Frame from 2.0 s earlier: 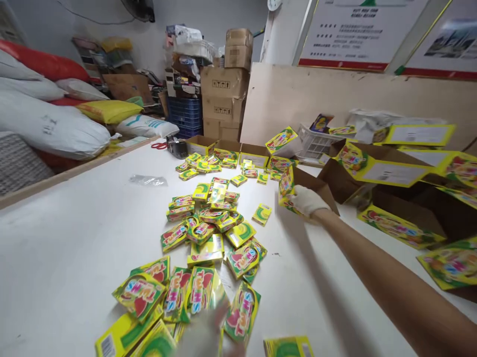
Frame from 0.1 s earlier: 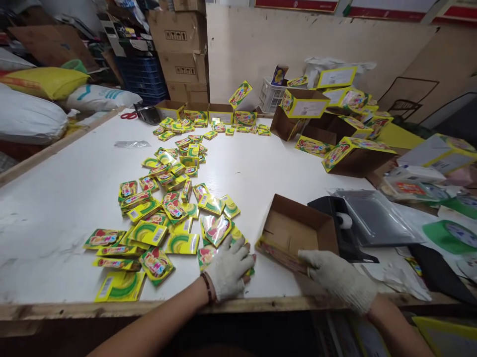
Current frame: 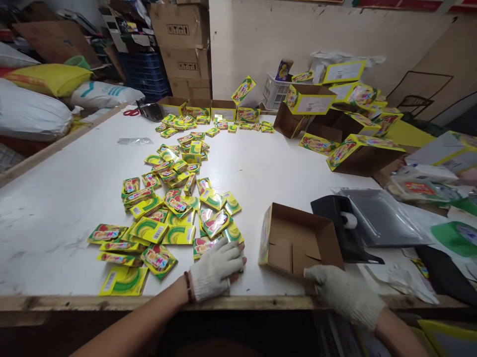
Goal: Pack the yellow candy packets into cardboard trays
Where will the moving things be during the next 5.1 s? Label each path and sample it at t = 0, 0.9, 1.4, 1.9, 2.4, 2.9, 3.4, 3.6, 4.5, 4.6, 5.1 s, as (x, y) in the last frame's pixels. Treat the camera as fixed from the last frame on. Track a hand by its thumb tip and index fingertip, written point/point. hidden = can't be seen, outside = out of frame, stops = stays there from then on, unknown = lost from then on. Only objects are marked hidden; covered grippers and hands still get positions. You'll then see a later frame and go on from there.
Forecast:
open cardboard tray with yellow sides: (300, 243) (297, 254) (297, 254) (297, 254) (297, 254) (297, 254) (297, 254) (297, 254) (289, 248) (287, 249) (285, 254)
stack of yellow candy packets: hidden (220, 290) (212, 286) (211, 273) (210, 275) (219, 267) (218, 255) (216, 266) (274, 266) (277, 266) (267, 257)
left hand: (241, 274)/(247, 263) (196, 264)/(199, 249) (198, 253)/(201, 244) (202, 225)/(212, 224) (215, 240)/(214, 244) (227, 225)/(232, 211) (195, 231)/(206, 221) (208, 248)/(212, 232) (269, 287)/(258, 240) (268, 287)/(257, 240) (259, 287)/(255, 246)
right hand: (320, 280)/(302, 283) (236, 280)/(227, 278) (229, 285)/(217, 276) (223, 288)/(213, 258) (222, 290)/(209, 261) (221, 285)/(227, 248) (215, 277)/(225, 245) (217, 276)/(213, 243) (276, 264)/(280, 265) (288, 266)/(285, 261) (275, 241)/(271, 242)

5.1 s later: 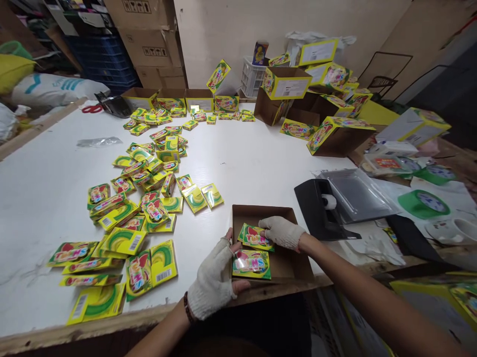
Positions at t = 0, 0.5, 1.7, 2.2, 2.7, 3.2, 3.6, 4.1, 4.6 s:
open cardboard tray with yellow sides: (270, 246) (271, 246) (260, 241) (250, 255) stops
stack of yellow candy packets: (253, 251) (249, 251) (241, 246) (242, 248) (236, 243) (235, 262) stops
yellow candy packet: (162, 263) (162, 263) (162, 263) (162, 263) (162, 263) (168, 259) (191, 246) (231, 219) (229, 230)
left hand: (247, 283)/(240, 243) (245, 285)/(241, 258) (232, 276)/(224, 235) (231, 305)/(235, 293) (265, 320)/(252, 293) (156, 277)/(162, 251) (193, 263)/(192, 231) (222, 249)/(213, 225) (248, 298)/(243, 271)
right hand: (261, 233)/(257, 234) (253, 230)/(250, 231) (255, 250)/(253, 246) (266, 243)/(264, 239) (247, 240)/(244, 238) (242, 237)/(236, 235) (234, 230)/(225, 229) (246, 225)/(241, 214) (246, 227)/(241, 230)

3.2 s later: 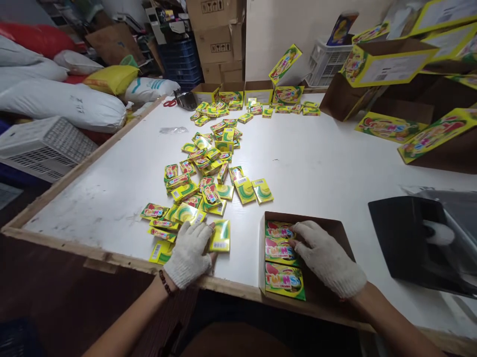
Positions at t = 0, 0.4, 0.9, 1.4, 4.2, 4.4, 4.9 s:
yellow candy packet: (219, 236) (237, 231) (292, 217) (278, 226) hidden hidden hidden
small stack of yellow candy packets: hidden hidden hidden hidden (282, 200) (304, 230) (314, 282)
left hand: (208, 247)/(214, 227) (237, 246)/(239, 217) (283, 244)/(272, 217) (296, 301)/(293, 273) (267, 184)/(268, 179) (290, 228)/(282, 229) (278, 308)/(265, 278)
right hand: (293, 238)/(286, 234) (290, 228)/(279, 225) (309, 227)/(303, 214) (298, 229)/(290, 230) (286, 197)/(285, 191) (301, 227)/(295, 206) (309, 278)/(302, 274)

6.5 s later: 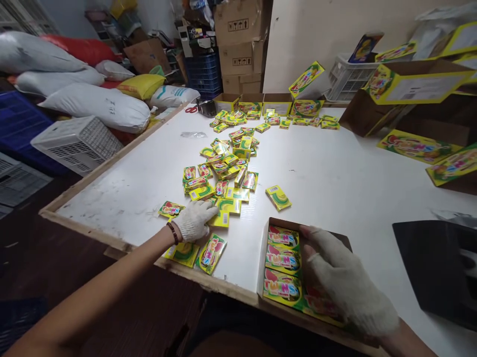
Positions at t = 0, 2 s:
small stack of yellow candy packets: (217, 217) (319, 265)
left hand: (210, 224)/(218, 213) (301, 303)/(288, 268)
right hand: (308, 246)/(297, 226) (324, 265)/(308, 256)

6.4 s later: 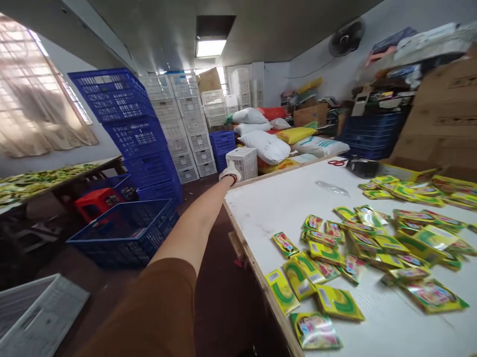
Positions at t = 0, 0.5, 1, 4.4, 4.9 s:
few yellow candy packets: hidden hidden hidden (375, 329) (438, 333)

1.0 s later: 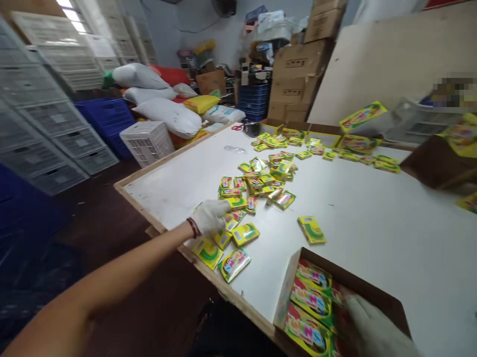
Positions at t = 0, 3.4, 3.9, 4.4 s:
few yellow candy packets: hidden (260, 243) (283, 225) (258, 239)
left hand: (228, 219)/(227, 212) (252, 237)/(253, 235) (256, 252)/(253, 231) (256, 261)/(241, 223)
right hand: (345, 325)/(324, 287) (261, 237)/(261, 242) (279, 229)/(283, 233) (263, 231)/(263, 236)

